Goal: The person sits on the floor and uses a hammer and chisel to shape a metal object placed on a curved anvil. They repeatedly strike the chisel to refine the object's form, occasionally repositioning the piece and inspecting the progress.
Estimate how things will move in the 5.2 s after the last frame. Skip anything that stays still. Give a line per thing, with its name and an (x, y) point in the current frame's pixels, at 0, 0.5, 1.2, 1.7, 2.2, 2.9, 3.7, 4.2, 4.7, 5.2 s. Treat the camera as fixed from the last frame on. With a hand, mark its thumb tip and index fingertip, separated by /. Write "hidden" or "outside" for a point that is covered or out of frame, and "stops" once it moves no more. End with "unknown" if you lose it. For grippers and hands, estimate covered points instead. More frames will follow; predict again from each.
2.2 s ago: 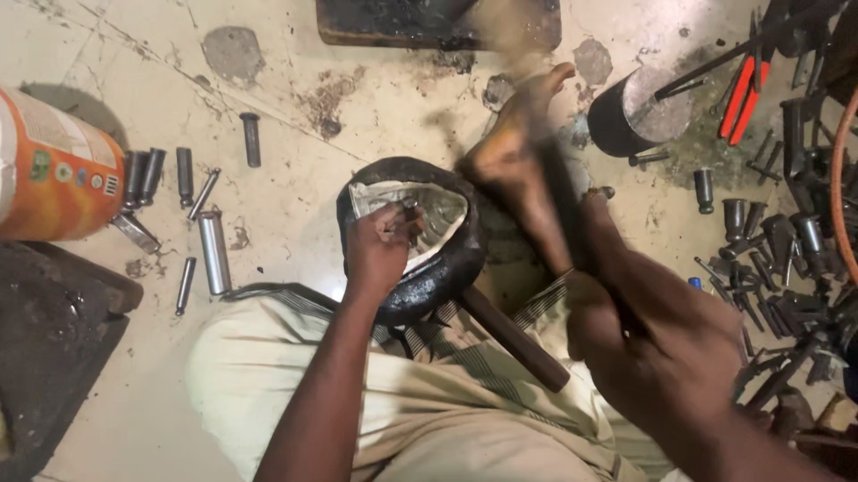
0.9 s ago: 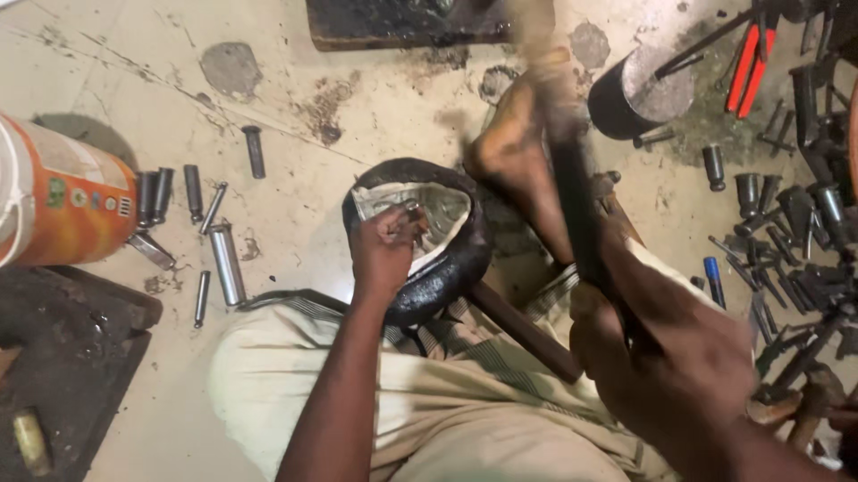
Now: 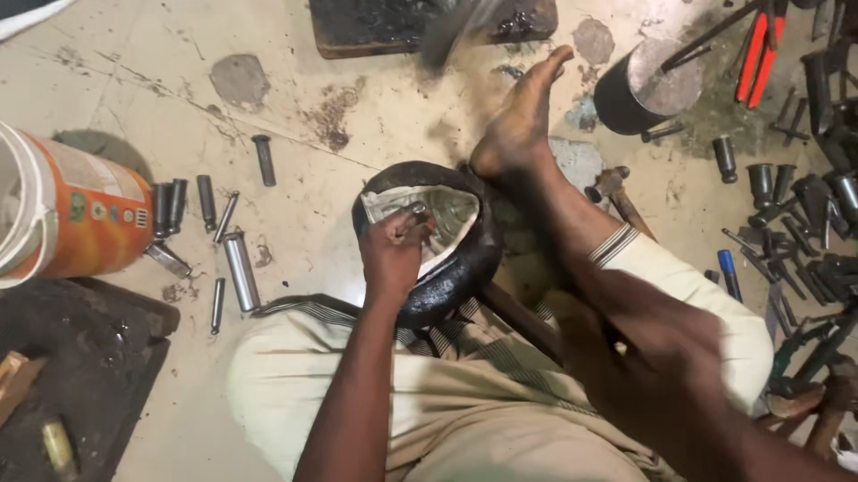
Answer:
small metal-headed hammer: (536, 201) (488, 264) (514, 241) (490, 272) (526, 250) (502, 287) (535, 229) (500, 245) (531, 251) (504, 266)
steel chisel punch: (416, 217) (417, 231) (419, 225) (419, 231) (419, 226) (378, 226) (404, 219) (394, 218) (394, 212) (399, 220)
left hand: (428, 232)/(428, 221) (426, 232)/(432, 222) (429, 231)/(427, 226) (430, 232)/(422, 224) (423, 231)/(425, 220) (398, 225)/(394, 208) (412, 226)/(409, 214) (406, 222)/(404, 205) (396, 217)/(401, 198) (403, 221)/(407, 204)
right hand: (550, 314)/(546, 273) (536, 329)/(529, 282) (542, 331)/(540, 281) (532, 337)/(527, 291) (545, 347)/(545, 296) (548, 370)/(554, 306) (540, 324)/(536, 272) (551, 315)/(548, 275) (553, 313)/(553, 275) (539, 306)/(524, 270)

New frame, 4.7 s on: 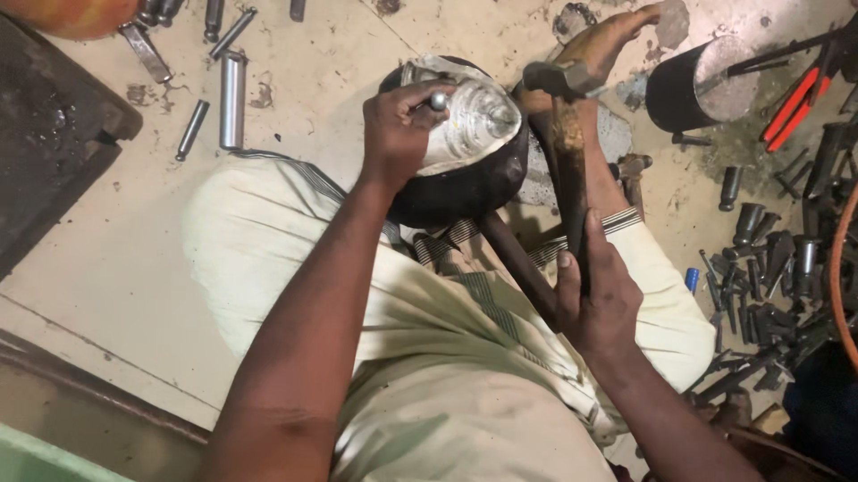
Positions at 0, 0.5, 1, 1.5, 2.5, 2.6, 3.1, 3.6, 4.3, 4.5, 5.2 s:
small metal-headed hammer: (572, 187) (528, 202) (571, 160) (518, 169) (532, 142) (600, 92) (496, 137) (594, 179) (530, 43) (504, 65) (505, 90)
steel chisel punch: (437, 103) (437, 115) (440, 114) (433, 108) (439, 116) (438, 103) (429, 112) (429, 107) (323, 173) (322, 202) (378, 248)
black pitch block with embossed silver piece: (456, 142) (456, 142) (456, 142) (456, 142) (456, 142) (456, 142) (456, 142) (456, 142) (434, 146) (432, 143) (419, 150)
left hand: (437, 110)/(452, 90) (441, 118)/(453, 101) (435, 114)/(448, 100) (439, 114)/(443, 102) (450, 122)/(447, 109) (448, 122)/(446, 110) (441, 111)/(443, 104) (435, 110)/(437, 98) (336, 175)/(340, 164) (320, 189)/(322, 182) (367, 224)/(377, 223)
right hand: (566, 259)/(588, 217) (546, 254)/(548, 211) (562, 239)/(574, 211) (548, 237)/(549, 212) (570, 210)/(563, 146) (574, 200)/(565, 140) (546, 189)/(526, 119) (597, 257)/(626, 190) (516, 96)/(513, 75) (493, 105)/(490, 89) (486, 114)/(478, 106)

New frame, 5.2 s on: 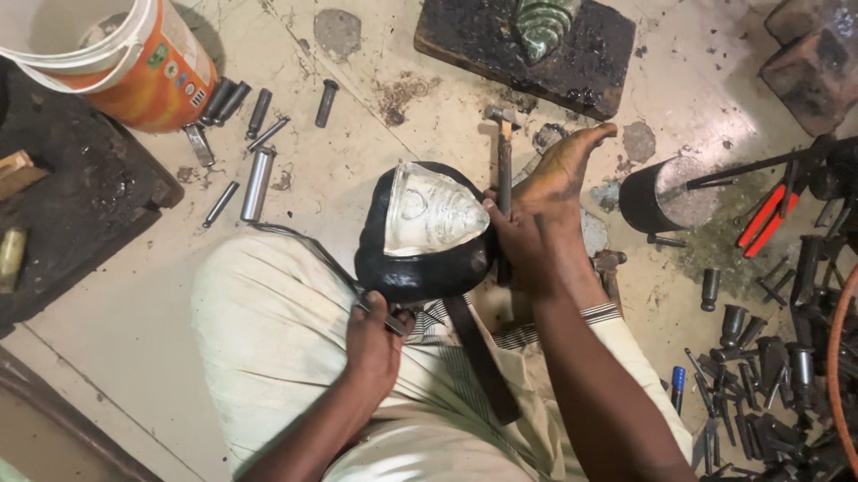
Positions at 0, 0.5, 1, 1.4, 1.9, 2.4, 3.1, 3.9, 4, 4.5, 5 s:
small metal-headed hammer: (504, 187) (521, 232) (539, 309) (568, 308) (569, 291) (623, 297) (539, 295) (632, 264) (606, 277) (573, 293) (536, 300)
steel chisel punch: (382, 315) (328, 241) (327, 143) (460, 184) (473, 227) (476, 227) (469, 228) (470, 218) (466, 227) stops
black pitch block with embossed silver piece: (426, 232) (423, 229) (468, 249) stops
left hand: (375, 292)/(384, 292) (361, 229)/(360, 231) (355, 168)/(348, 142) (470, 204)/(474, 195) (472, 239)/(471, 225) (470, 244)/(470, 229) (461, 241)/(470, 231) (457, 237)/(460, 229) (457, 238)/(462, 229) (456, 236)/(463, 229) (457, 236)/(471, 227)
right hand: (487, 206)/(482, 198) (495, 243)/(495, 236) (514, 343)/(519, 325) (563, 368)/(575, 323) (561, 354)/(576, 310) (597, 354)/(620, 315) (572, 354)/(590, 306) (601, 352)/(590, 342) (589, 353)/(580, 350) (567, 353)/(561, 341) (574, 352)/(580, 322)

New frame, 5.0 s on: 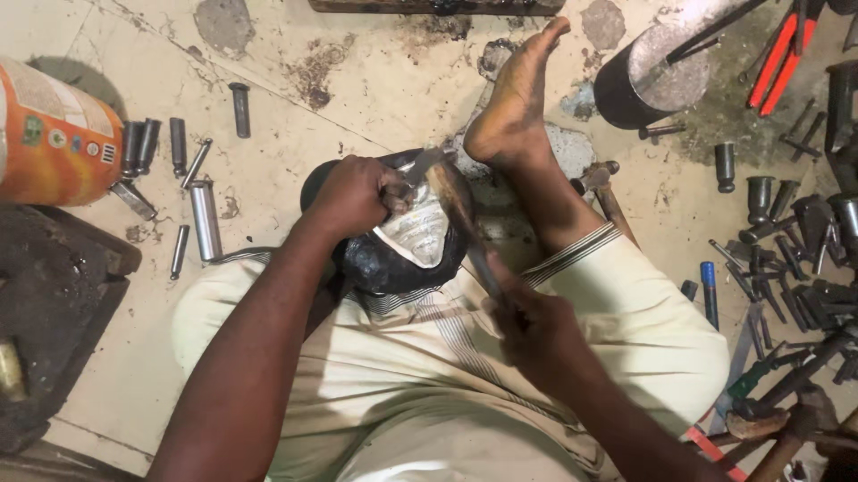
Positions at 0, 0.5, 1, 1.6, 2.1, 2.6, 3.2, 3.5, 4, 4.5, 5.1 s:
small metal-headed hammer: (475, 248) (568, 185) (545, 228) (572, 221) (473, 262) (604, 207) (616, 202) (590, 204) (481, 254) (526, 234) (543, 225)
left hand: (392, 201)/(403, 186) (391, 197)/(397, 186) (388, 203)/(401, 191) (381, 202)/(406, 188) (385, 200)/(398, 195) (386, 199)/(403, 187) (389, 196)/(404, 181) (379, 199)/(404, 181) (388, 183)/(404, 170) (415, 200)/(411, 182) (412, 196)/(400, 188)
right hand: (526, 289)/(527, 256) (551, 291)/(566, 266) (541, 304)/(547, 257) (548, 315)/(569, 268) (510, 326)/(512, 279) (535, 311)/(536, 314) (550, 297)/(569, 265) (540, 298)/(562, 255) (502, 319)/(510, 268) (540, 315)/(553, 262) (537, 292)/(545, 241)

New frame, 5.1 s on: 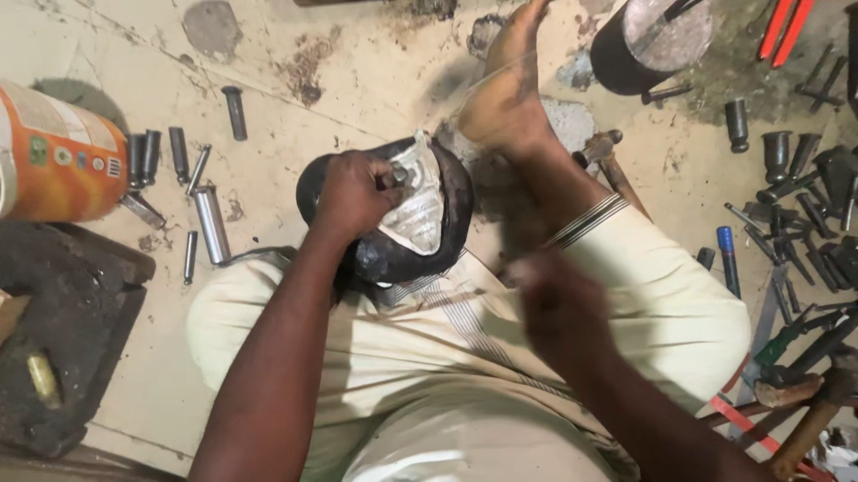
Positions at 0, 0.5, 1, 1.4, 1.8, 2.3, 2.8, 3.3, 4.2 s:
small metal-headed hammer: (526, 208) (515, 188) (467, 216) (492, 186) (495, 171) (556, 129) (457, 209) (504, 167) (485, 189)
left hand: (399, 189)/(387, 183) (398, 191)/(387, 181) (395, 186)/(384, 181) (397, 187)/(386, 179) (396, 183)/(389, 175) (396, 181)/(377, 125) (397, 181)/(357, 97) (391, 181)/(350, 95) (394, 183)/(360, 95)
right hand: (525, 276)/(529, 224) (526, 264)/(531, 228) (510, 279)/(503, 234) (516, 255)/(519, 234) (526, 245)/(526, 197) (547, 226)/(562, 168) (513, 245)/(512, 190) (511, 229)/(508, 172) (507, 256)/(507, 206)

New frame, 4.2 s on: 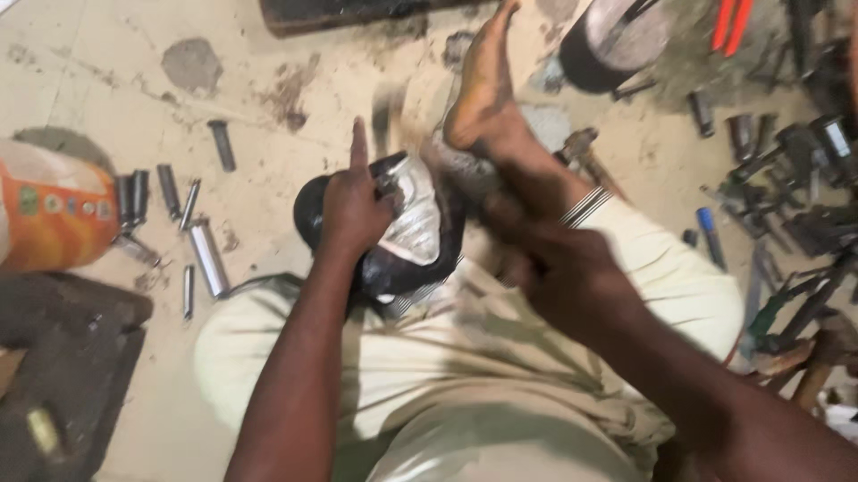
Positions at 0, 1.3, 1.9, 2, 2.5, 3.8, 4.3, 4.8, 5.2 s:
small metal-headed hammer: (480, 194) (468, 217) (495, 189) (505, 185) (474, 202) (585, 294) stops
steel chisel punch: (387, 189) (400, 189) (397, 177) (395, 183) (396, 178) hidden hidden (269, 247) (269, 247)
black pitch block with embossed silver piece: (389, 225) (389, 225) (389, 225) (389, 225) (389, 225) (398, 221) (365, 198) (362, 170) (369, 145)
wooden mallet: hidden hidden hidden hidden hidden (353, 336) (353, 336) (413, 296) (444, 264)
left hand: (390, 197)/(351, 116) (394, 192)/(366, 115) (397, 194)/(362, 111) (397, 195)/(364, 113) (395, 201)/(358, 119) (330, 187)/(320, 170) (303, 208)/(290, 195) (399, 243)/(362, 171) (386, 203)/(359, 141)
right hand: (508, 255)/(503, 208) (509, 279)/(502, 252) (525, 265)/(517, 218) (525, 265)/(520, 233) (512, 280)/(500, 238) (467, 247)/(467, 230) (441, 175)/(442, 153) (414, 308)/(418, 249) (435, 309)/(439, 241)

